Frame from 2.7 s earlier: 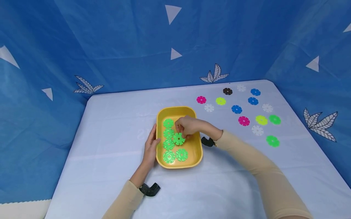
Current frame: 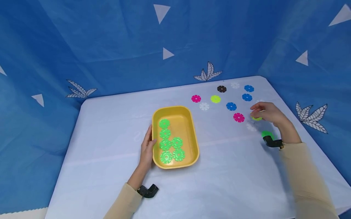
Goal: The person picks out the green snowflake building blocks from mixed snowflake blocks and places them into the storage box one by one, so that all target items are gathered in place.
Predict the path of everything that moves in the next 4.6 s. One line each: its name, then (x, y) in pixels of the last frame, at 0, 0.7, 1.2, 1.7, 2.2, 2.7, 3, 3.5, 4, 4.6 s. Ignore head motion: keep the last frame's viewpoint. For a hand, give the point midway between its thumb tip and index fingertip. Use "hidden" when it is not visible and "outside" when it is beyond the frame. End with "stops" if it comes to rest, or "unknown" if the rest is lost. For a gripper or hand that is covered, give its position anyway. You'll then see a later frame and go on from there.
green snowflake block: (268, 115) (268, 115) (269, 114) (270, 114) (258, 110) (214, 109) (188, 115) (174, 129) (174, 131) (175, 132)
right hand: (252, 112) (271, 114) (274, 116) (277, 114) (264, 108) (217, 105) (190, 111) (175, 125) (176, 127) (177, 128)

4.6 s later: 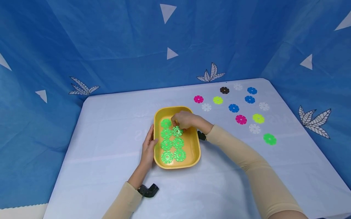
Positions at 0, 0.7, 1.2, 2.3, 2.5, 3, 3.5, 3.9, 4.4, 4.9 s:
green snowflake block: (270, 139) (270, 139) (270, 139) (270, 139) (271, 138) (272, 137) (269, 132) (245, 122) (203, 111) (178, 118)
right hand: (179, 128) (177, 124) (213, 123) (273, 139) (272, 139) (275, 139) (273, 131) (250, 120) (206, 108) (179, 115)

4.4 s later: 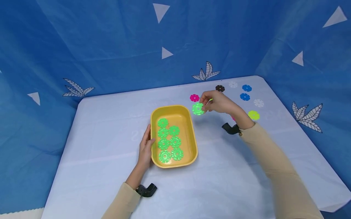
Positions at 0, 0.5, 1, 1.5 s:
green snowflake block: (199, 109) (174, 117) stops
right hand: (202, 107) (175, 114) (174, 117) (178, 115)

